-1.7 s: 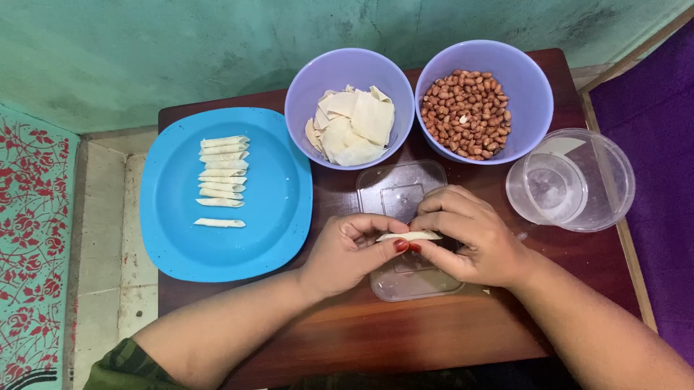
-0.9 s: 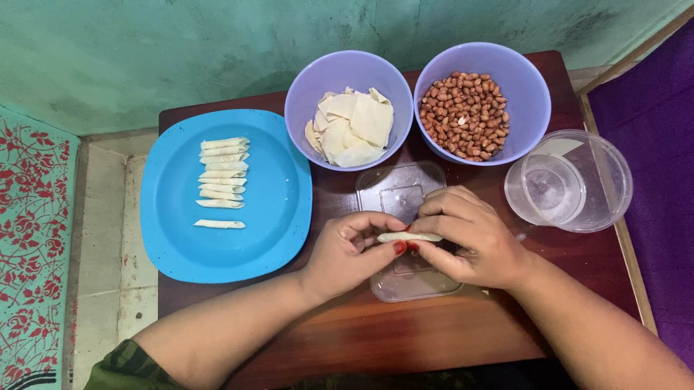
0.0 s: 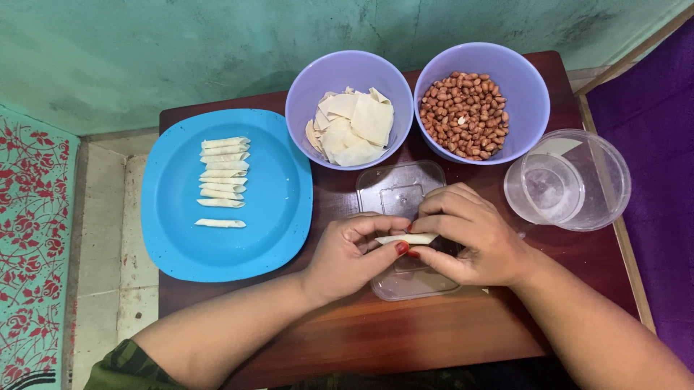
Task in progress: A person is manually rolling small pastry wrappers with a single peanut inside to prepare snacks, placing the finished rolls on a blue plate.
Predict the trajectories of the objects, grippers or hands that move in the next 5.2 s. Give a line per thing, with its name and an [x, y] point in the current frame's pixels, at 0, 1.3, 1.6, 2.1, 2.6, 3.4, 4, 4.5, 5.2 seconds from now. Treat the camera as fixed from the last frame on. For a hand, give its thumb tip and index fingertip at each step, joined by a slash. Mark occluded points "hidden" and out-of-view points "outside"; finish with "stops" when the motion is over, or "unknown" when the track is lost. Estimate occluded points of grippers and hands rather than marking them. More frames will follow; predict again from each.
rolled pastry wrapper: [407, 238] [413, 239] [411, 238] [411, 239] [408, 240] [404, 250] [329, 212] [213, 247] [209, 245]
left hand: [408, 251]/[409, 228] [400, 241]/[400, 206] [405, 252]/[407, 231] [400, 248]/[401, 237] [408, 248]/[408, 222] [403, 262]/[404, 248] [312, 221]/[322, 214] [198, 256]/[203, 251] [194, 254]/[191, 248]
right hand: [416, 245]/[414, 232] [414, 243]/[411, 234] [414, 241]/[413, 234] [414, 242]/[412, 231] [413, 240]/[409, 235] [410, 250]/[409, 239] [405, 269]/[401, 229] [408, 263]/[402, 228] [407, 262]/[401, 232]

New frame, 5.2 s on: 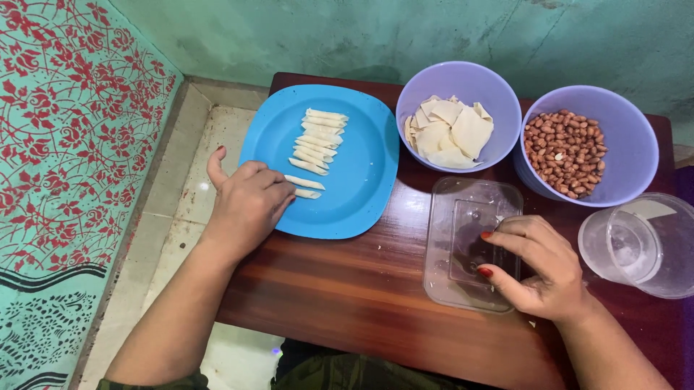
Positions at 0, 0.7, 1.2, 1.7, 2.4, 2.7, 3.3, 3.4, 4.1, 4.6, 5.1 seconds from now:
left hand: [290, 197]/[290, 190] [296, 177]/[294, 177] [298, 181]/[294, 180] [298, 179]/[297, 175] [296, 187]/[299, 181] [295, 183]/[298, 178] [295, 184]/[298, 172] [292, 185]/[295, 172] [415, 138]/[413, 131] [464, 123]/[459, 129] [457, 124]/[458, 128]
right hand: [483, 269]/[488, 238] [480, 267]/[485, 243] [480, 268]/[482, 244] [479, 268]/[482, 247] [479, 268]/[482, 247] [481, 269]/[484, 247] [482, 269]/[484, 247] [482, 268]/[485, 246] [492, 250]/[491, 242] stops

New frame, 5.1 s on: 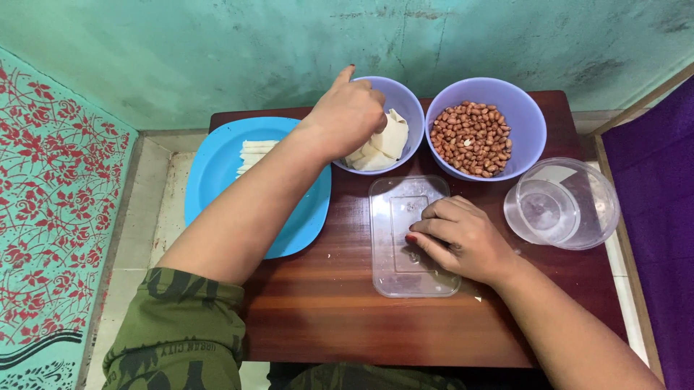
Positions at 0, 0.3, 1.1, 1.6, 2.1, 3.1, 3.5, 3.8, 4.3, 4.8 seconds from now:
small square pastry wrapper: hidden hidden hidden [402, 246] [408, 231] [408, 224] stops
left hand: [369, 126]/[372, 129] [369, 121]/[376, 122] [403, 236]/[403, 237] [411, 313]/[416, 282] [414, 316]/[413, 278] [415, 295]/[397, 273] [415, 294]/[399, 270] [415, 294]/[401, 268] [416, 295]/[414, 248] [415, 296]/[410, 247]
right hand: [415, 236]/[416, 232] [416, 236]/[418, 231] [436, 203]/[430, 195] [431, 250]/[412, 237] [437, 235]/[412, 217] [431, 242]/[416, 219] [424, 240]/[407, 208] [423, 240]/[404, 207] [422, 225]/[414, 204] [435, 222]/[418, 211]

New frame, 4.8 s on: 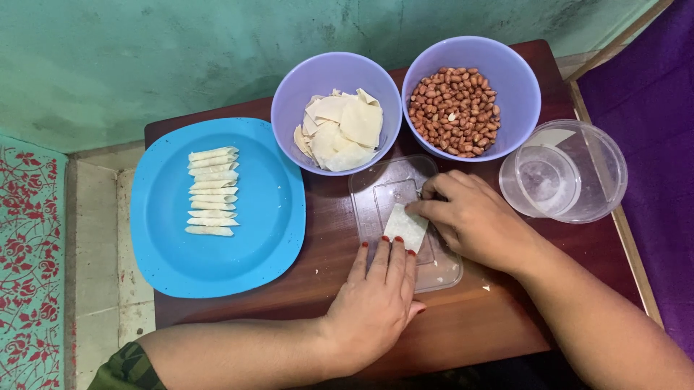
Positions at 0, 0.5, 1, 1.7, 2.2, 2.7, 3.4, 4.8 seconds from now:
left hand: [424, 305]/[410, 251] [424, 303]/[410, 249] [448, 355]/[445, 345] [449, 342]/[445, 337] [448, 336]/[448, 330] [445, 322]/[440, 298] [413, 271]/[405, 262] [412, 249]/[408, 243]
right hand: [433, 218]/[412, 209] [443, 221]/[412, 206] [447, 216]/[432, 201] [451, 112]/[448, 110] [447, 107]/[449, 111] [467, 119]/[461, 108] [430, 249]/[422, 238] [420, 240]/[426, 238]

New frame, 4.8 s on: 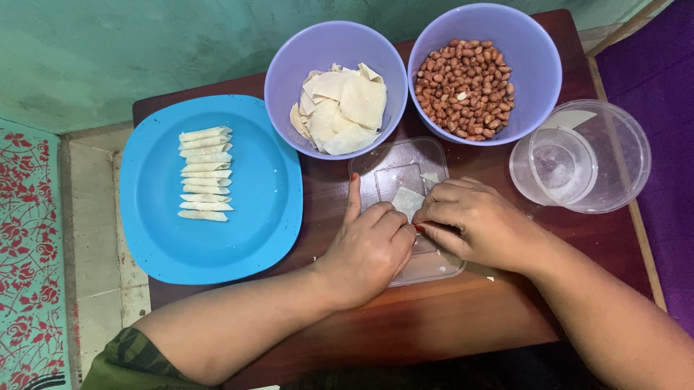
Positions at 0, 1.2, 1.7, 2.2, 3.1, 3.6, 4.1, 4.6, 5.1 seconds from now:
small square pastry wrapper: [408, 204] [409, 204] [411, 205] [412, 207] [412, 209] [419, 216] stops
right hand: [422, 226]/[429, 225] [428, 235]/[428, 223] [427, 228]/[430, 227] [427, 225]/[431, 222] [426, 230]/[433, 228] [445, 218]/[429, 220] [443, 224]/[434, 218] [433, 242]/[437, 230] [429, 238]/[437, 233]

